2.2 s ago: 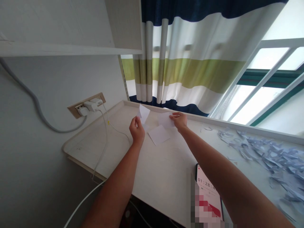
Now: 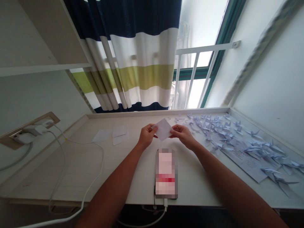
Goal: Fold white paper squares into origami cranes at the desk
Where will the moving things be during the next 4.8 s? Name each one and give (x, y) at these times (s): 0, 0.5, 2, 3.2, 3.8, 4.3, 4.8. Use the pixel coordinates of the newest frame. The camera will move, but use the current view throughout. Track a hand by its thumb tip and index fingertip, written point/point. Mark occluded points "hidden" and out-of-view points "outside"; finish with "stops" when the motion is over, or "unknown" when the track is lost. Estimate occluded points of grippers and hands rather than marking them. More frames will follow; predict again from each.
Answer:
white paper square for folding: (163, 130) (166, 132) (170, 134) (173, 133) (177, 132) (174, 133) (169, 137)
left hand: (159, 126)/(159, 126) (157, 126)/(161, 128) (164, 132)/(163, 137) (168, 134)/(168, 139) (163, 129)/(165, 138) (165, 136)/(161, 142) (164, 140)/(170, 136)
right hand: (169, 130)/(170, 130) (173, 128)/(170, 129) (171, 128)/(172, 125) (169, 126)/(168, 128) (180, 117)/(176, 121) (177, 118)/(173, 123) (169, 125)/(168, 130)

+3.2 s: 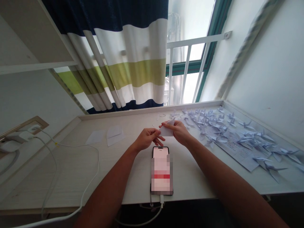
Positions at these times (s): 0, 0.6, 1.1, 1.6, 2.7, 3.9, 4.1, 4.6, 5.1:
white paper square for folding: (167, 129) (171, 128) (168, 130) (164, 134) (159, 137) (160, 136) (160, 136) (158, 137) (158, 141)
left hand: (162, 131)/(163, 135) (157, 126)/(160, 135) (160, 133)/(156, 139) (159, 137)/(165, 133) (157, 135)/(159, 136) (156, 142)/(162, 138) (156, 139)/(159, 140) (157, 134)/(158, 131) (155, 134)/(155, 136)
right hand: (163, 122)/(162, 124) (174, 112)/(170, 117) (170, 114)/(167, 120) (163, 122)/(163, 127) (163, 138)/(159, 134) (162, 134)/(159, 131) (161, 128)/(159, 127) (159, 131)/(158, 130) (160, 132)/(158, 133)

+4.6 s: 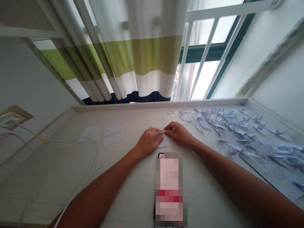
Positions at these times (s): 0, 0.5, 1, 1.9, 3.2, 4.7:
left hand: (163, 136)/(165, 133) (161, 136)/(161, 137) (160, 133)/(160, 134) (159, 136)/(161, 131) stops

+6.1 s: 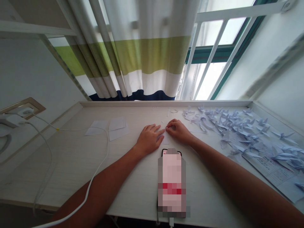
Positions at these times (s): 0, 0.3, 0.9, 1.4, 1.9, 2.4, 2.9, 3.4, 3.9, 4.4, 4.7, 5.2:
narrow white paper strip: hidden hidden hidden hidden hidden hidden hidden hidden hidden (169, 130) (168, 131) (177, 135)
left hand: (163, 136)/(165, 130) (163, 136)/(167, 132) (164, 136)/(167, 132) (164, 136)/(166, 133) (164, 137)/(167, 133) (164, 138)/(167, 133) (165, 138)/(167, 136) (165, 138)/(167, 134) (165, 138)/(168, 135) stops
right hand: (167, 128)/(166, 129) (167, 129)/(166, 130) (167, 130)/(166, 132) (168, 131)/(167, 132) (168, 132)/(167, 134) (169, 135)/(166, 132) (169, 132)/(168, 134) (168, 132)/(167, 133) (172, 136)/(171, 138) (169, 133)/(169, 136) (169, 134)/(169, 136) (172, 135)/(172, 137)

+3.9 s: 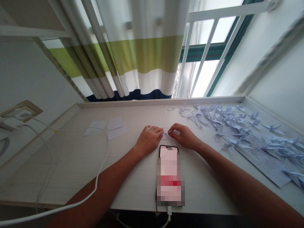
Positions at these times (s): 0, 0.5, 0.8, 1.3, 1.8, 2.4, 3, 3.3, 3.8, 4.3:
white paper square for folding: (165, 136) (165, 137) (165, 137) (165, 136) (164, 137) (159, 135) (161, 128) (163, 129) stops
narrow white paper strip: hidden (166, 127) (166, 128) (174, 131) (170, 132) (191, 118) hidden hidden hidden hidden
left hand: (163, 135)/(165, 132) (164, 136)/(166, 134) (161, 136)/(166, 134) (162, 136)/(166, 134) (164, 139)/(167, 137) (162, 139)/(162, 135) (156, 123)/(156, 124) (160, 125)/(162, 127) (161, 126)/(158, 128) (165, 131)/(156, 133)
right hand: (169, 133)/(168, 134) (167, 130)/(167, 133) (166, 131)/(167, 133) (169, 131)/(169, 133) (168, 134)/(167, 135) (187, 122)/(187, 115) (167, 129)/(165, 130) (168, 128)/(168, 134) (168, 127)/(166, 126) (168, 128)/(166, 121)

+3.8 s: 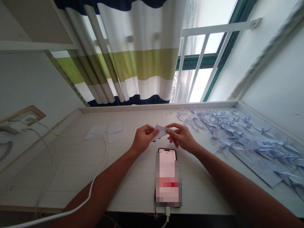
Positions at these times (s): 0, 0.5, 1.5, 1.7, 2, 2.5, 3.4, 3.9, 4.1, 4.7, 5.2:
white paper square for folding: (160, 132) (160, 133) (163, 132) (164, 132) (166, 142) (165, 138) (172, 141) (173, 141) (171, 140) (172, 142) (170, 138)
left hand: (160, 129)/(156, 132) (163, 134)/(154, 135) (159, 128)/(158, 131) (157, 128)/(157, 127) (161, 132)/(162, 134) (161, 128)/(159, 124) (171, 144)/(171, 146) (172, 141)/(170, 147) (172, 141)/(169, 147) (172, 143)/(170, 148) (170, 139)/(167, 144)
right hand: (165, 130)/(164, 129) (166, 131)/(164, 125) (168, 129)/(166, 129) (171, 128)/(167, 128) (169, 131)/(169, 132) (166, 134)/(163, 134) (167, 129)/(165, 133) (169, 126)/(168, 131) (168, 126)/(167, 134) (169, 126)/(168, 129) (166, 129)/(168, 136)

